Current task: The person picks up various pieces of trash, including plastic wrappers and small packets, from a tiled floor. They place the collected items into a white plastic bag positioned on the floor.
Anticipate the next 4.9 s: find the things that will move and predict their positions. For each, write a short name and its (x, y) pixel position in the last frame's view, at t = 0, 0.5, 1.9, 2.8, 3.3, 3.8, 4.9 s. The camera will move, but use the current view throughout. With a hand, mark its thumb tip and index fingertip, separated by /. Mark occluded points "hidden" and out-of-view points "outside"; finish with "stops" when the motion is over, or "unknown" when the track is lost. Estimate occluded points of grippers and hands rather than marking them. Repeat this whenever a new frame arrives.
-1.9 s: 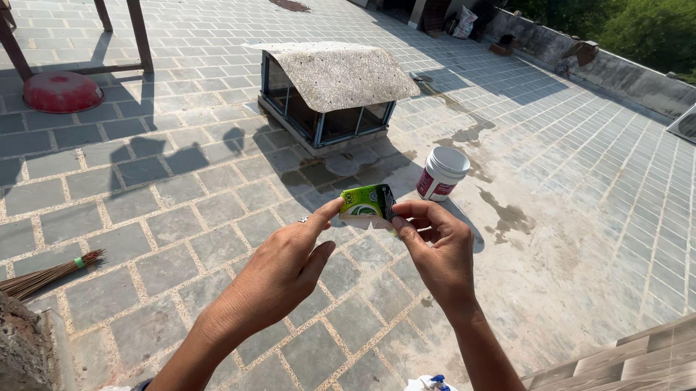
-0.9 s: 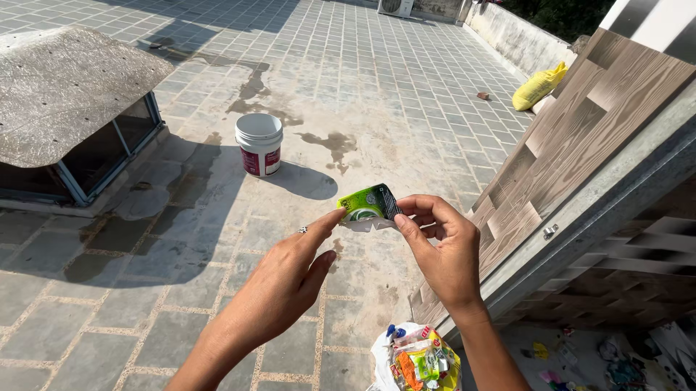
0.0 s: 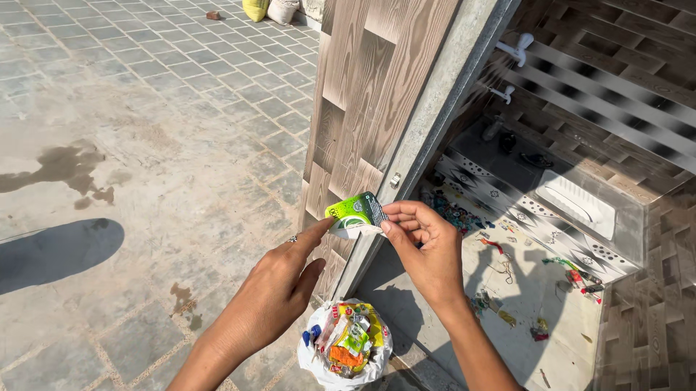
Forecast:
torn green wrapper: (356, 214) (382, 260) (385, 365) (394, 343) hidden hidden hidden
left hand: (323, 265)/(330, 215) (346, 277)/(363, 250) (381, 387)/(381, 372) (399, 357)/(398, 339) (431, 316)/(436, 299) (471, 305)/(491, 279) outside
right hand: (385, 224)/(385, 208) (401, 274)/(404, 264) (389, 371)/(392, 370) (402, 348)/(404, 342) (440, 310)/(438, 303) (487, 298)/(487, 288) outside

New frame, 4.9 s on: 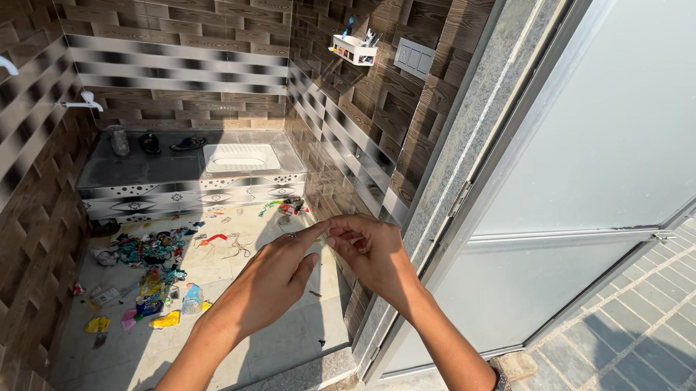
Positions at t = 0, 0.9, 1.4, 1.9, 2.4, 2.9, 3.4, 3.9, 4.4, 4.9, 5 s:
white and blue shampoo sachet: hidden hidden (245, 271) (245, 271) (245, 271) (245, 271) (245, 271) (245, 271) (265, 275) (262, 258) (259, 252)
left hand: (310, 259)/(325, 218) (268, 143)/(280, 118) (239, 112)/(255, 90) (262, 104)/(273, 87) (265, 111)/(269, 102) (246, 159)/(247, 155) (253, 246)/(250, 244) (267, 291)/(263, 289) (268, 298)/(267, 297) (267, 278)/(267, 277) (265, 274)/(264, 273)
right hand: (334, 241)/(328, 224) (285, 143)/(282, 129) (258, 111)/(255, 100) (277, 103)/(274, 95) (275, 113)/(273, 110) (258, 158)/(257, 157) (262, 242)/(262, 242) (274, 285)/(273, 283) (275, 292)/(274, 290) (270, 278)/(271, 276) (269, 272)/(269, 271)

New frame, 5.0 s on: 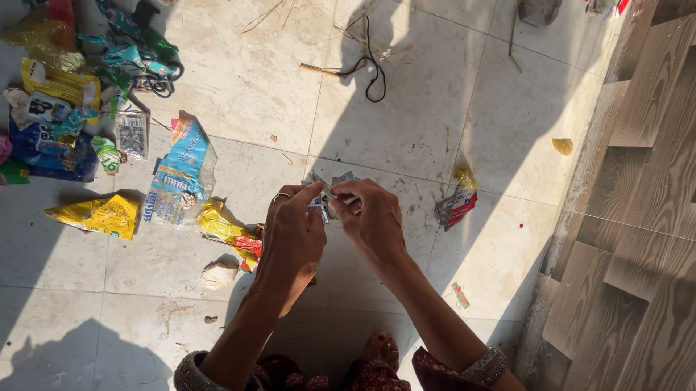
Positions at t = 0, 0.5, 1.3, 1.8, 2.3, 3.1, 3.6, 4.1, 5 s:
left hand: (315, 209)/(317, 188) (247, 177)/(218, 70) unknown
right hand: (331, 202)/(334, 190) (344, 161)/(342, 149) unknown

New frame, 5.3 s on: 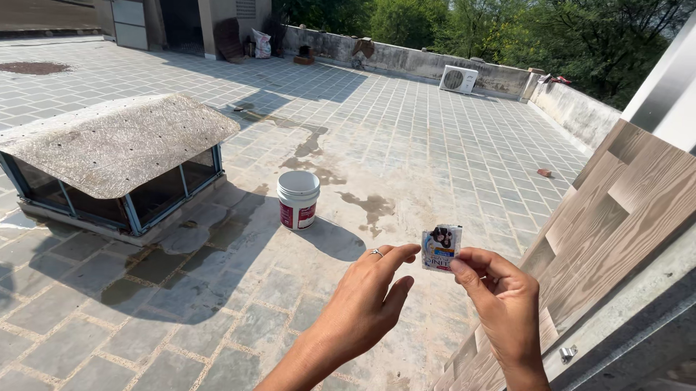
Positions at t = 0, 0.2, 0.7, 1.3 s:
white and blue shampoo sachet: (440, 248) (428, 238) (436, 263) (480, 383)
left hand: (409, 283)/(417, 249) (391, 258)/(400, 233) (388, 251)/(405, 235) (430, 340)/(447, 333)
right hand: (456, 267)/(456, 253) (439, 255)/(441, 243) (440, 279)/(446, 273) outside

